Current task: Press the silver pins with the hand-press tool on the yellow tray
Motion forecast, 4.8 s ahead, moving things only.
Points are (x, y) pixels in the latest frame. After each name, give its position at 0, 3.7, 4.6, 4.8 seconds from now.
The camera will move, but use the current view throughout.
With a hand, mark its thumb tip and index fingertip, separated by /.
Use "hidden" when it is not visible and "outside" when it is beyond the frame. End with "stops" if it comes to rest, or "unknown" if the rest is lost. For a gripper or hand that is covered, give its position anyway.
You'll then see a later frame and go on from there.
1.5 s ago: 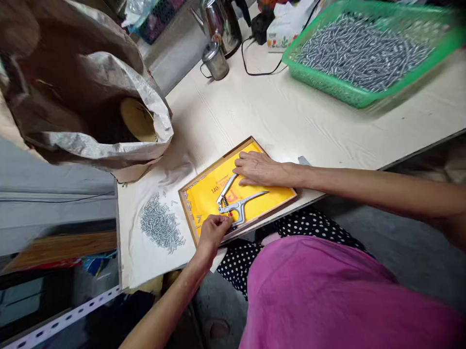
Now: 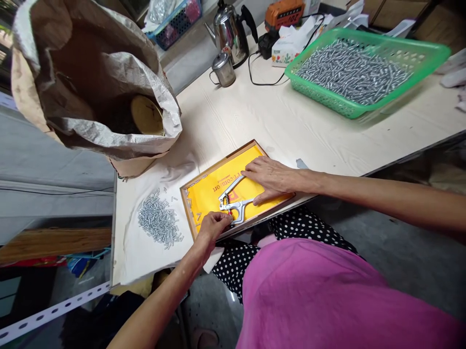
small silver pin: (232, 218) hidden hidden (211, 219)

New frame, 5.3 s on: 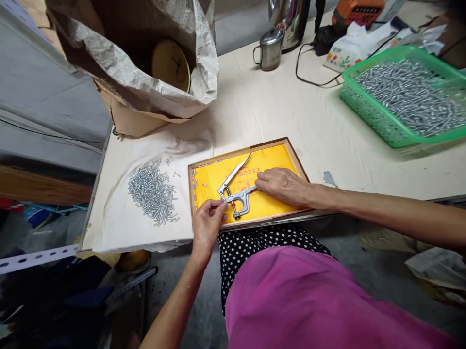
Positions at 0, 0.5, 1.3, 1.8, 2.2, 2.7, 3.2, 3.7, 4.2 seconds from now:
silver hand-press pliers: (239, 193) (241, 189) (240, 185) (248, 187) (248, 187) (244, 190) (244, 192) (247, 190) (247, 197)
small silver pin: (226, 202) hidden hidden hidden (238, 203) (238, 202) (224, 204) (238, 204) (239, 213)
left hand: (230, 203)/(227, 206) (220, 211)/(222, 212) (256, 208)/(264, 204) (260, 220)/(266, 217) (232, 202)/(231, 204) (240, 200)/(237, 205) (226, 202)/(224, 206) (242, 203)/(238, 209) (245, 211)/(236, 219)
right hand: (260, 184)/(263, 189) (265, 182)/(266, 189) (252, 156)/(252, 161) (262, 152)/(262, 158) (268, 157)/(267, 163) (261, 161)/(260, 164) (259, 159)/(257, 163) (261, 154)/(260, 158) (263, 167)/(264, 170)

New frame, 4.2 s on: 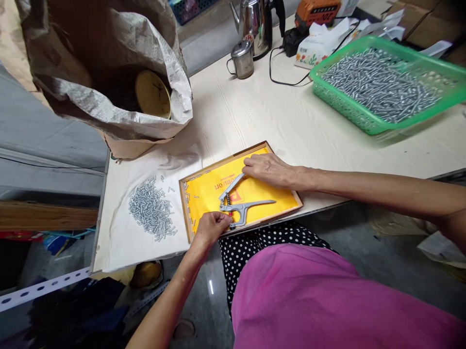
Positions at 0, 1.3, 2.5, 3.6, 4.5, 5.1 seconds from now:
silver hand-press pliers: (237, 204) (244, 201) (231, 201) (230, 189) (232, 198) (231, 198)
left hand: (235, 218)/(230, 226) (245, 212)/(241, 192) (228, 217)/(219, 215) (210, 217)/(213, 217) (169, 219)/(175, 219) (217, 215)/(220, 216)
right hand: (248, 173)/(250, 175) (252, 204)/(250, 189) (249, 196)/(246, 199) (248, 190)/(246, 190) (245, 195)/(247, 197) (245, 193)/(248, 195)

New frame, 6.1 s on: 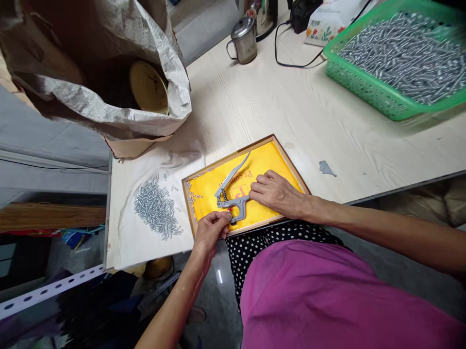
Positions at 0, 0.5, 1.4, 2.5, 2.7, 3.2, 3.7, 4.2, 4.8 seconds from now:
silver hand-press pliers: (235, 198) (236, 198) (238, 201) (241, 202) (246, 200) (251, 198) (235, 196) (233, 204) (235, 206)
left hand: (235, 213)/(229, 219) (237, 213)/(230, 220) (240, 220)/(232, 225) (238, 215)/(233, 222) (250, 209)/(245, 189) (253, 201)/(251, 196) (253, 209)/(255, 209) (176, 213)/(181, 211) (176, 219)/(183, 213)
right hand: (251, 195)/(254, 197) (252, 195)/(253, 197) (239, 171)/(238, 175) (256, 200)/(254, 185) (256, 202)/(252, 184) (257, 195)/(260, 196) (246, 173)/(250, 172) (244, 172)/(247, 175) (253, 171)/(254, 173)

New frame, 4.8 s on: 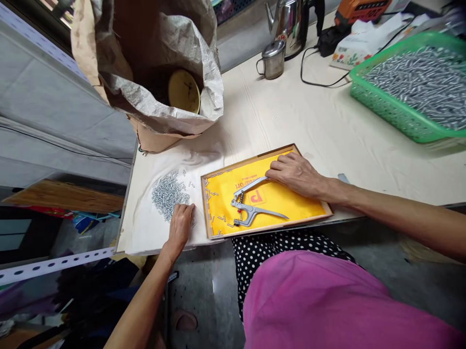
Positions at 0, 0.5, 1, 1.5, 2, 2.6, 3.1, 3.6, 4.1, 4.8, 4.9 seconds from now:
silver hand-press pliers: (250, 206) (260, 198) (260, 198) (261, 198) (260, 195) (261, 194) (261, 194) (262, 195) (262, 194) (270, 192) (271, 191)
small silver pin: hidden (221, 204) (237, 206) (240, 206) (243, 203) (257, 209) (257, 209) (256, 211) (254, 210) hidden hidden
left hand: (191, 211)/(196, 208) (218, 203)/(218, 206) (233, 209)/(236, 206) (240, 208)/(239, 210) (247, 204)/(242, 209) (266, 206)/(253, 213) (266, 208)/(253, 214) (265, 208)/(253, 214) (256, 207)/(252, 213) (278, 196)/(277, 183) (277, 195)/(275, 187)
right hand: (272, 174)/(272, 177) (280, 168)/(279, 172) (279, 168)/(278, 172) (278, 178)/(274, 175) (277, 196)/(276, 202) (277, 195)/(277, 201) (276, 197)/(274, 201) (278, 191)/(266, 161) (282, 195)/(281, 181) (279, 196)/(278, 184) (279, 191)/(279, 187)

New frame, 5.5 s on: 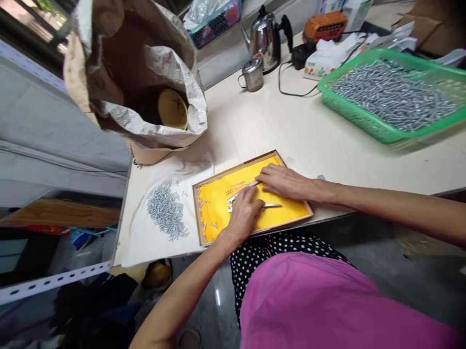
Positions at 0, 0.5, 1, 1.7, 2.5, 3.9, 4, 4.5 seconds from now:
silver hand-press pliers: (248, 197) (246, 207) (233, 184) (250, 204) (247, 201) (247, 203) (248, 204) (261, 199)
small silver pin: hidden hidden hidden (184, 195) (225, 208) (242, 220) (242, 220) hidden
left hand: (264, 207)/(265, 203) (211, 207)/(215, 204) (232, 221)/(231, 218) (182, 195)/(183, 200) (225, 209)/(222, 210) (245, 217)/(239, 225) (245, 214)/(240, 215) (264, 206)/(262, 186)
right hand: (261, 186)/(259, 182) (255, 209)/(259, 204) (247, 188)/(254, 189) (259, 207)/(267, 208) (260, 203)/(262, 207) (261, 204)/(259, 187) (261, 203)/(260, 190) (271, 203)/(269, 188)

